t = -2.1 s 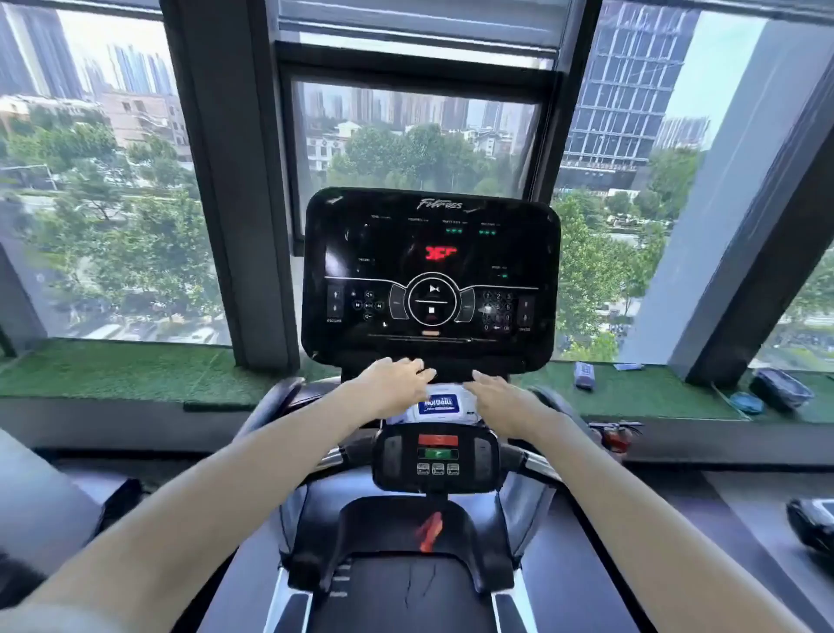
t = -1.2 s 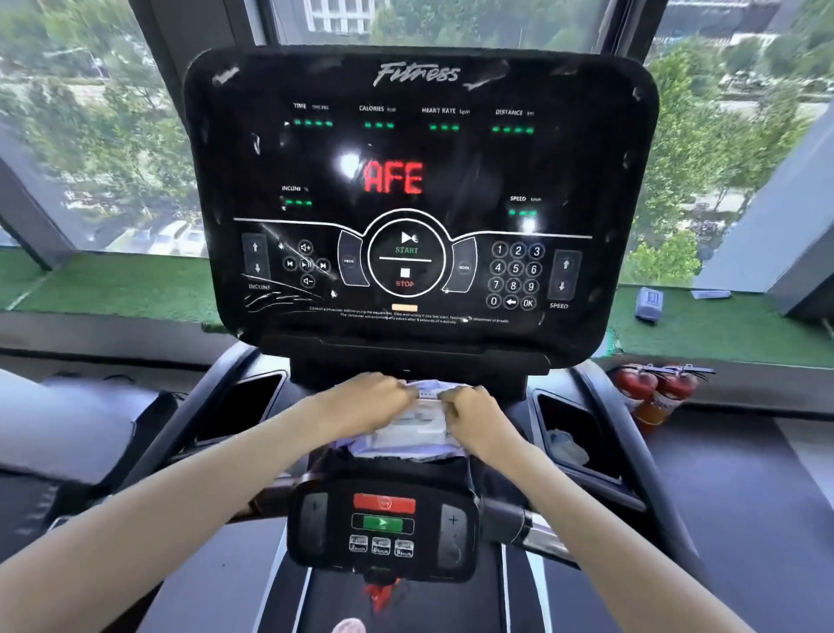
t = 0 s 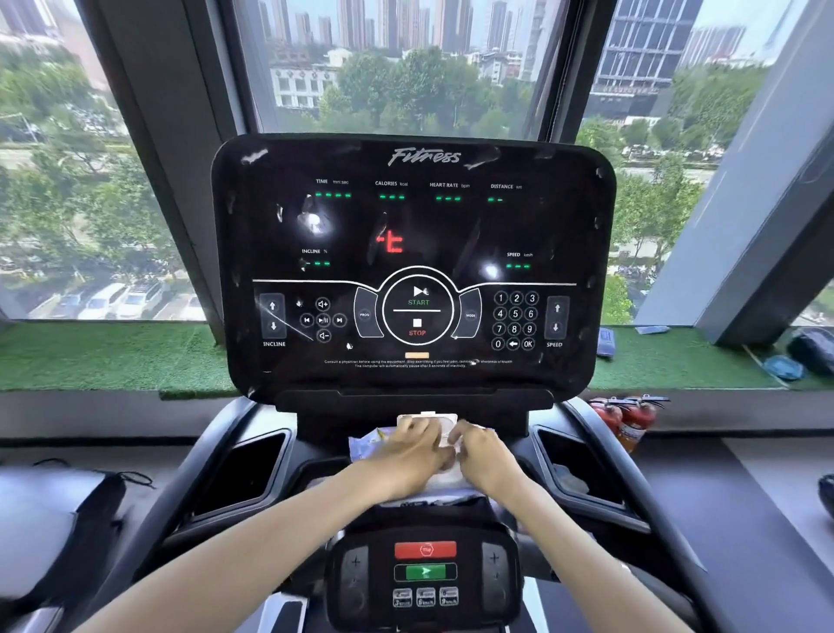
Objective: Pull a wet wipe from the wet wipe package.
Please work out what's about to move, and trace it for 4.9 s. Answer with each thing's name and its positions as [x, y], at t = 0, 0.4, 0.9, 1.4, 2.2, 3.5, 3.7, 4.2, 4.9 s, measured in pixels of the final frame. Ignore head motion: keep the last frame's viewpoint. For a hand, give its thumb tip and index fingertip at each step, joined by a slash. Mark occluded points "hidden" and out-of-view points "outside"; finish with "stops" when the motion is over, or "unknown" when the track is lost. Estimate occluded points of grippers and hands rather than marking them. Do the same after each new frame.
white wet wipe: hidden hidden hidden hidden hidden hidden hidden [427, 450] [404, 413]
left hand: [428, 463]/[446, 462] [441, 447]/[446, 440] [457, 447]/[453, 440] [392, 476]/[402, 473] [410, 460]/[404, 454] [416, 463]/[416, 453] [422, 458]/[413, 452] [419, 443]/[421, 443] [366, 378]/[381, 381]
right hand: [469, 452]/[452, 443] [474, 446]/[454, 445] [475, 450]/[459, 452] [462, 453]/[446, 454] [438, 456]/[433, 459] [430, 451]/[426, 448] [425, 457]/[425, 452] [433, 452]/[430, 446] [431, 451]/[440, 441]

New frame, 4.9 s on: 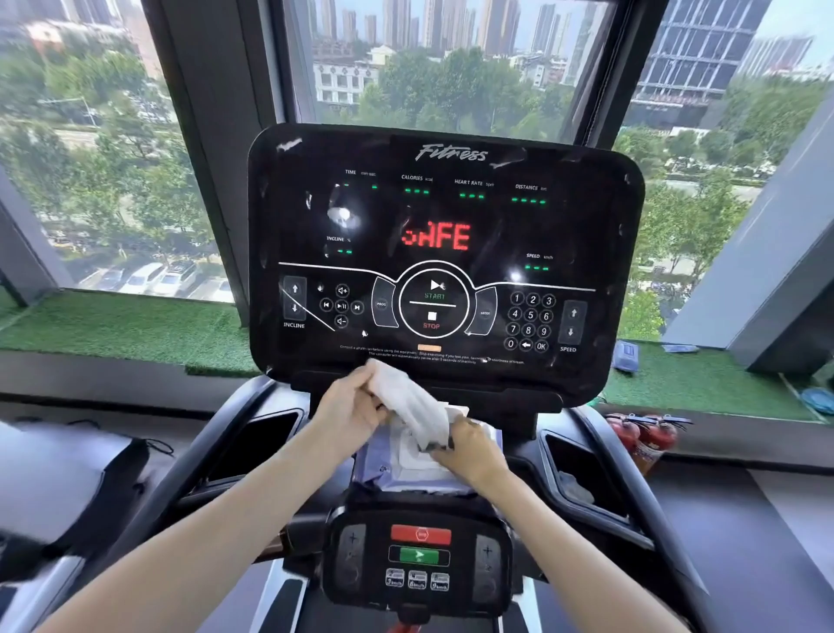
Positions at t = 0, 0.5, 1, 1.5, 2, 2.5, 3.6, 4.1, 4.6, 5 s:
white wet wipe: [412, 402] [335, 395] [367, 396] [384, 400] [392, 399] [417, 364] [353, 341] [337, 386] [347, 384] [363, 369]
left hand: [378, 365]/[391, 369] [338, 343]/[346, 357] [370, 345]/[376, 355] [394, 360]/[400, 371] [409, 361]/[420, 366] [393, 319]/[389, 339] [356, 299]/[370, 299] [344, 354]/[359, 349] [349, 366]/[342, 359] [357, 372]/[362, 344]
right hand: [435, 443]/[445, 434] [435, 439]/[429, 440] [441, 412]/[436, 412] [427, 463]/[432, 443] [422, 371]/[419, 351] [459, 317]/[448, 335] [358, 325]/[368, 290] [357, 351]/[337, 350] [372, 337]/[353, 324] [366, 363]/[361, 349]

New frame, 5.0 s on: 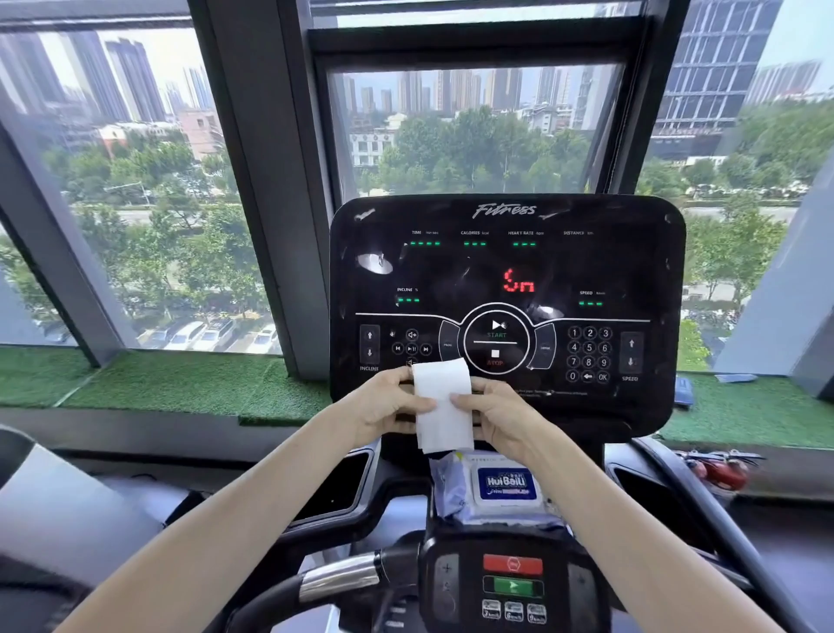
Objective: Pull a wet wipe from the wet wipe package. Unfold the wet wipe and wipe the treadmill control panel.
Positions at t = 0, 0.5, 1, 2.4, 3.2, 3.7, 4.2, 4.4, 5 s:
white wet wipe: [443, 405] [454, 404] [467, 390] hidden hidden hidden hidden hidden hidden
left hand: [440, 407]/[439, 381] [434, 404]/[450, 400] [457, 395]/[454, 380] unknown
right hand: [446, 399]/[439, 386] [471, 388]/[454, 378] [476, 392]/[472, 372] unknown

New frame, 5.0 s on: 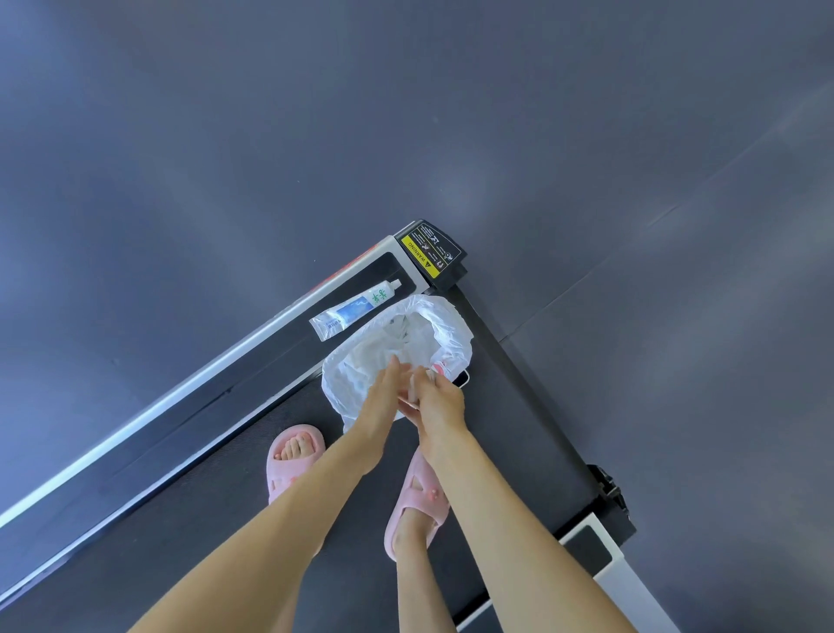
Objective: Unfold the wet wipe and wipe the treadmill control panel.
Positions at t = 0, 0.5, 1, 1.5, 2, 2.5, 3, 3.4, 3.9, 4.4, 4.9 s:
white wet wipe: [416, 385] [419, 376] [405, 369] [380, 390] hidden hidden hidden hidden hidden hidden hidden
left hand: [394, 351]/[428, 367] [338, 351]/[373, 360] [326, 357]/[357, 361] [369, 396]/[381, 379] unknown
right hand: [413, 375]/[400, 383] [403, 338]/[394, 367] [401, 342]/[384, 343] [384, 365]/[382, 379] unknown

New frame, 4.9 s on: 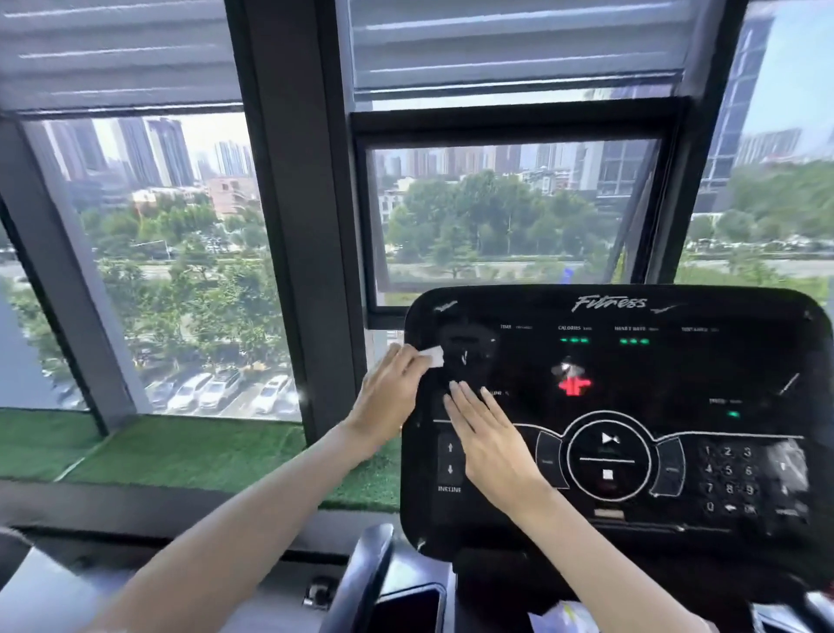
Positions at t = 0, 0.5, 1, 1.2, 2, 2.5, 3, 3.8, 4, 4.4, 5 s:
white wet wipe: [429, 358] [430, 322] [434, 328] [444, 377] [430, 401] [422, 371] [425, 396] [439, 439] [422, 391] [425, 410] [437, 482]
left hand: [414, 377]/[424, 365] [415, 332]/[431, 326] [425, 335]/[431, 330] [434, 384]/[439, 380] [417, 406]/[425, 402] [411, 375]/[416, 369] [411, 400]/[418, 394] [424, 443]/[432, 439] [413, 396]/[417, 391] [415, 415]/[421, 409] [425, 486]/[430, 480]
right hand: [478, 456]/[458, 400] [479, 433]/[455, 402] [475, 445]/[456, 401] [471, 436]/[456, 402] [471, 441]/[456, 396] [472, 440]/[457, 399] [473, 447]/[456, 401] [478, 442]/[456, 404] [476, 440]/[458, 401] [507, 507]/[473, 456] [507, 528]/[483, 475]

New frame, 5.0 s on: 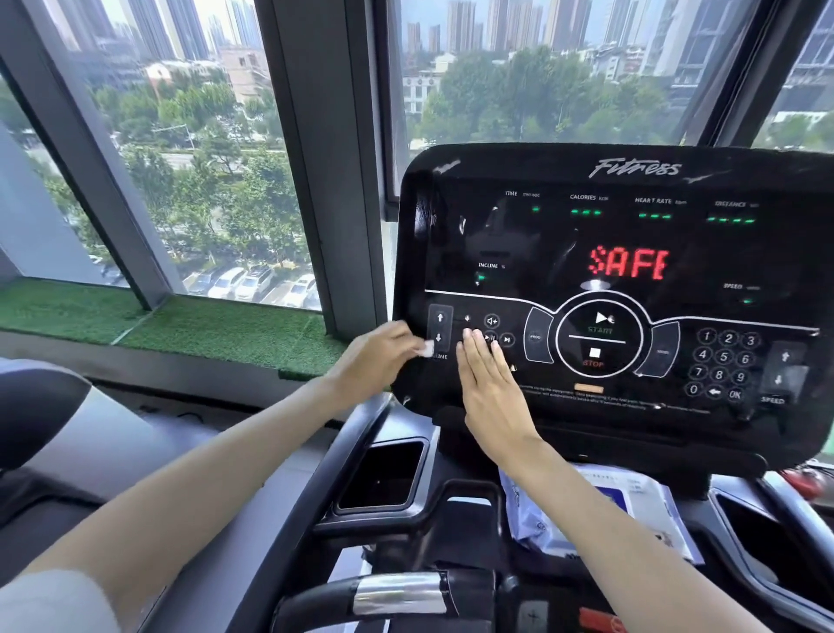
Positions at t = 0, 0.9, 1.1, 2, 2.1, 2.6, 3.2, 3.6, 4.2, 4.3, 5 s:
white wet wipe: [425, 348] [412, 325] [434, 383] [418, 379] [439, 393] [421, 334] [413, 156] [398, 153] [442, 145] [406, 155] [430, 142]
left hand: [413, 350]/[419, 346] [404, 327]/[407, 324] [427, 389]/[429, 385] [413, 385]/[418, 387] [434, 402]/[440, 401] [410, 342]/[418, 338] [427, 170]/[441, 174] [412, 171]/[427, 151] [442, 172]/[460, 136] [419, 166]/[422, 138] [444, 151]/[450, 142]
right hand: [485, 390]/[470, 344] [479, 383]/[468, 340] [483, 407]/[461, 362] [463, 436]/[456, 401] [461, 434]/[455, 397] [459, 429]/[455, 392] [556, 263]/[546, 199] [558, 271]/[546, 207] [564, 272]/[546, 204] [561, 275]/[544, 205] [590, 263]/[555, 187]

